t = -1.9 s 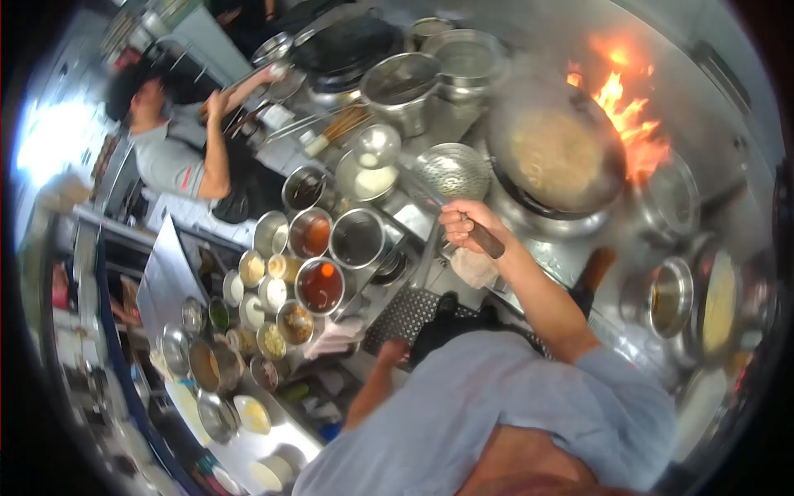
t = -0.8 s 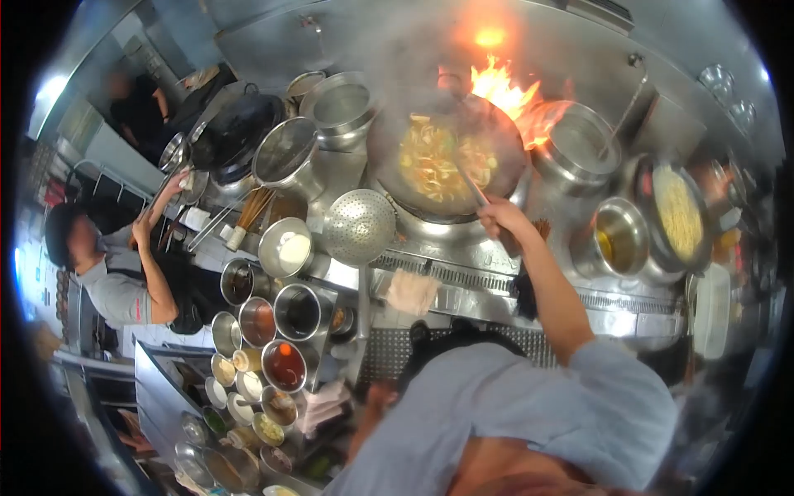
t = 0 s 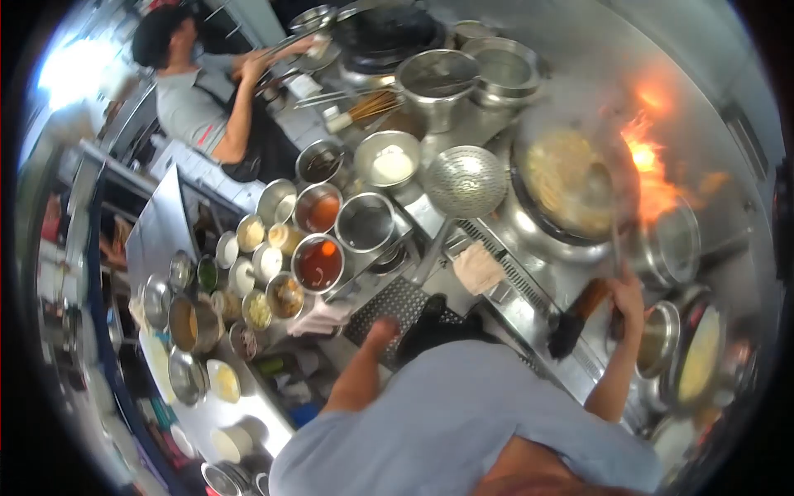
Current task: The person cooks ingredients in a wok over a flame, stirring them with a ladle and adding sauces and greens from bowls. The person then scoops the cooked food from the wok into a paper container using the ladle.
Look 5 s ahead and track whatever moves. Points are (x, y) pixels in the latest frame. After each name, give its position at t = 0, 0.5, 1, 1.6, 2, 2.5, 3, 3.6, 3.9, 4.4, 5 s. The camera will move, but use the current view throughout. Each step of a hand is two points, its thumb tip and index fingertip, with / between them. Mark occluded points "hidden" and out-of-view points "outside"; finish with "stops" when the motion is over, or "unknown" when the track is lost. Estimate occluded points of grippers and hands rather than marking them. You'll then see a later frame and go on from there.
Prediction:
long steel ladle with wooden handle: (617, 246) (611, 234) (618, 237) (628, 211) (585, 229) (621, 221) (605, 235) (626, 235) (604, 232) (608, 233) (610, 218)
steel bowl of white slurry: (386, 157) (386, 157) (386, 157) (386, 157) (386, 157) (387, 159) (450, 113) (588, 93) (606, 91) (624, 85) (551, 87)
left hand: (397, 335)/(395, 336) (394, 342)/(392, 338) (394, 323)/(395, 322) (395, 334)/(395, 338) (412, 198)/(415, 202) (410, 175)/(403, 173) (435, 135)/(432, 120) (570, 101)/(551, 61) (589, 100)/(573, 57) (597, 91)/(590, 47) (533, 101)/(534, 101)
right hand: (606, 274)/(609, 254) (607, 275)/(610, 255) (608, 276)/(614, 253) (617, 251)/(626, 231) (594, 260)/(587, 249) (605, 271)/(611, 245) (606, 271)/(601, 250) (617, 274)/(623, 248) (603, 267)/(599, 245) (607, 272)/(603, 252) (602, 246)/(609, 227)

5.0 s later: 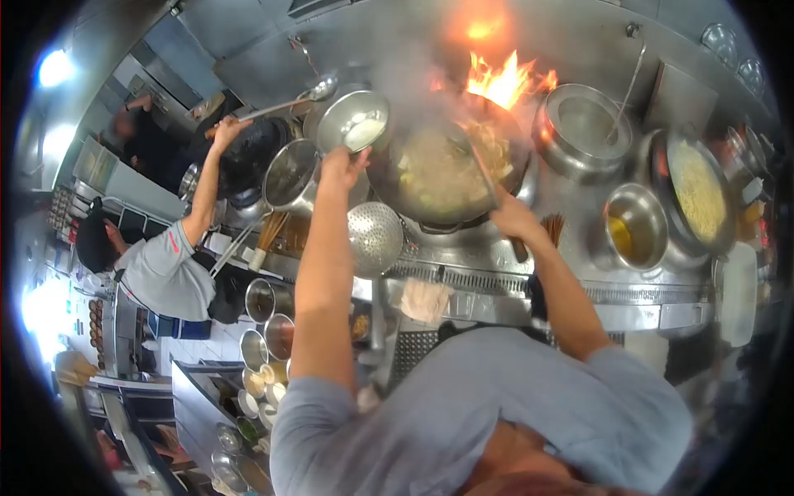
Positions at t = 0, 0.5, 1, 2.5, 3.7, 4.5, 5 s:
long steel ladle with wooden handle: (485, 181) (474, 188) (472, 200) (489, 163) (509, 238) (487, 156) (482, 212)
steel bowl of white slurry: (354, 124) (297, 244) (300, 266) stops
left hand: (349, 148)/(354, 144) (306, 259)/(295, 263) (313, 274)/(323, 270) (400, 330)/(403, 323) (417, 347)/(419, 345) (414, 358)/(415, 355) (414, 357)/(417, 352)
right hand: (496, 211)/(492, 188) (485, 220)/(480, 206) (490, 227)/(487, 211) (495, 191)/(491, 173) (571, 291)/(552, 250) (489, 184)/(484, 162) (521, 246)/(503, 212)

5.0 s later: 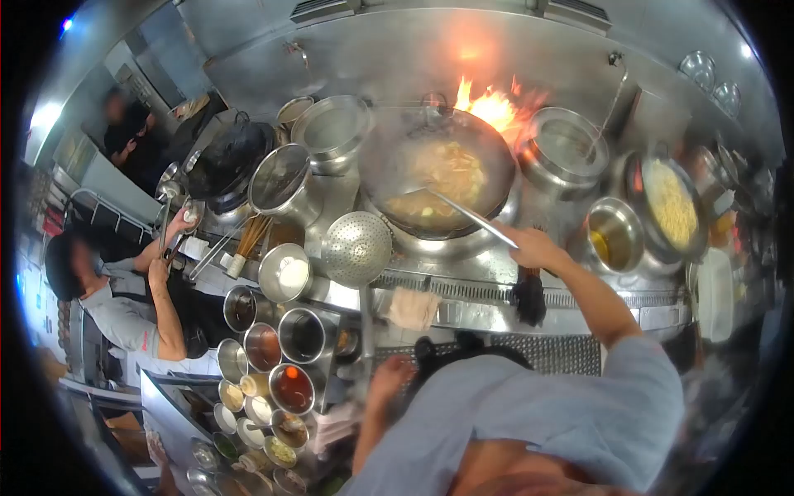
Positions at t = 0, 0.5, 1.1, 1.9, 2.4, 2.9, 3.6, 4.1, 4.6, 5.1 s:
long steel ladle with wooden handle: (478, 219) (478, 224) (474, 181) (542, 214) (615, 192) (620, 216) (530, 269) (493, 327) (465, 412) (428, 486)
left hand: (407, 365)/(408, 360) (411, 356)/(413, 350) (404, 366)/(407, 366) (428, 363)/(428, 368) (539, 214)/(540, 217) (556, 198)/(558, 204) (534, 287)/(524, 285) (504, 349)/(494, 344) (485, 432)/(481, 427) (448, 490)/(450, 483)
right hand: (514, 251)/(497, 219) (481, 241)/(475, 230) (487, 228)/(480, 203) (536, 261)/(546, 239) (618, 209)/(624, 215) (625, 255)/(625, 237) (508, 373)/(506, 364) (494, 358)/(489, 344) (491, 355)/(484, 340) (459, 446)/(453, 441)

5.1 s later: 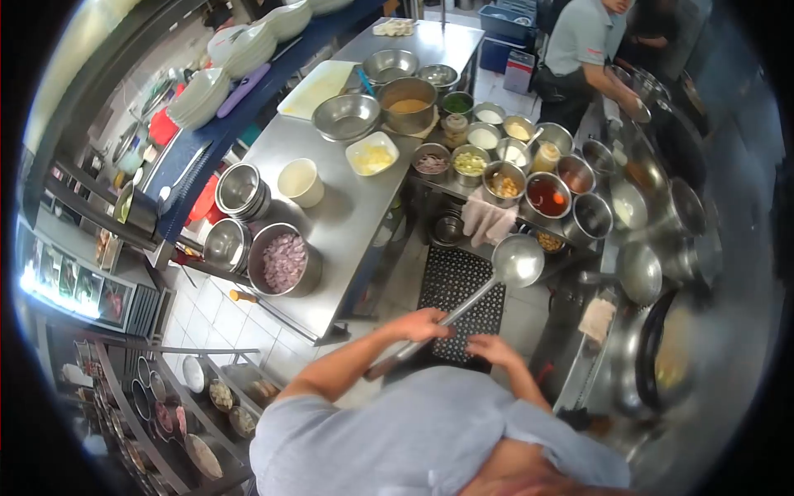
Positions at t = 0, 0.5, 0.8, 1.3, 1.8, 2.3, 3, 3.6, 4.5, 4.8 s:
long steel ladle with wooden handle: (457, 312) (540, 246) (533, 282) (500, 164) (454, 105) (458, 109) (468, 104) (461, 102) (465, 110) (454, 115)
left hand: (451, 333)/(449, 334) (484, 253)/(480, 255) (408, 303)/(400, 300) (420, 174)/(420, 184) (409, 123)/(412, 124) (413, 121)/(412, 122) (418, 121)/(416, 122) (414, 118)/(414, 117) (412, 126)/(411, 125) (411, 128)/(408, 126)
right hand: (471, 346)/(470, 340) (532, 293)/(534, 289) (543, 334)/(543, 326) (520, 209)/(507, 193) (474, 128)/(470, 119) (483, 121)/(471, 120) (493, 119)/(483, 111) (478, 114)/(465, 112) (492, 126)/(482, 116) (479, 125)/(465, 125)

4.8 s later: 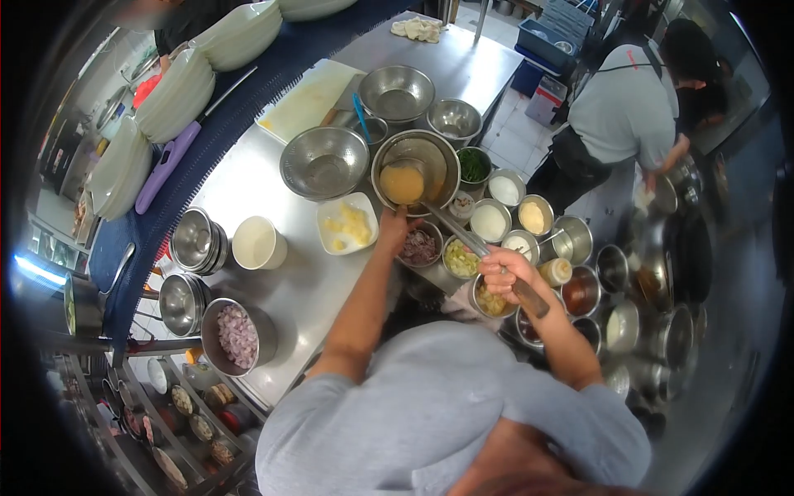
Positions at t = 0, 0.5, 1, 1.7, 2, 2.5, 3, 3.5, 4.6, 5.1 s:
long steel ladle with wooden handle: (459, 231) (474, 206) (474, 194) (458, 231) (447, 250) (470, 392) (572, 493) outside outside outside
left hand: (402, 204)/(400, 196) (403, 178)/(409, 185) (410, 248)/(414, 259) (385, 306)/(386, 309) (387, 322)/(387, 323) (366, 371)/(367, 371) (379, 396)/(382, 394) (442, 369)/(442, 365) (406, 387)/(408, 380) (417, 391)/(419, 383)
right hand: (487, 259)/(469, 249) (496, 246)/(481, 229) (494, 229)/(481, 215) (479, 263)/(466, 249) (470, 306)/(456, 281) (488, 433)/(475, 411) outside outside outside outside

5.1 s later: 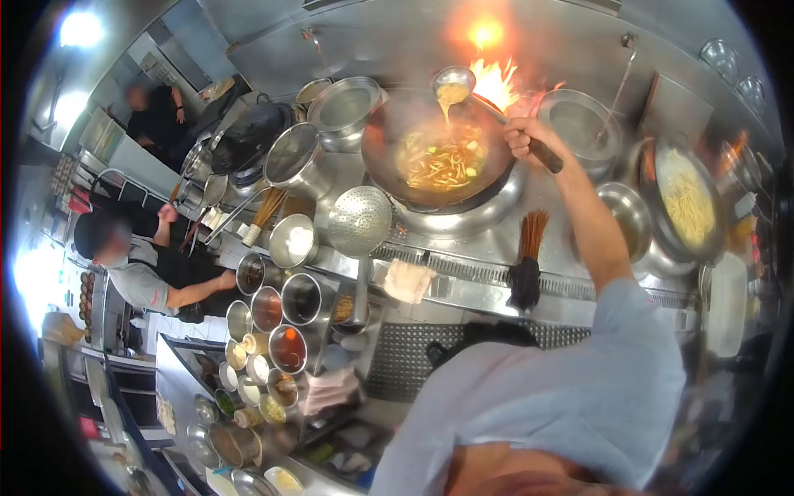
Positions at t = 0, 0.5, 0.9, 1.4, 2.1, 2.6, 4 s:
long steel ladle with wooden handle: (496, 115) (518, 153) (494, 162) (462, 131) (501, 135) (490, 115) (593, 207)
right hand: (507, 126)/(514, 128) (531, 167)/(536, 165) (515, 182)/(517, 179) (479, 144)/(489, 142) (519, 161)/(515, 153) (512, 163)/(503, 137) (582, 236)/(591, 217)

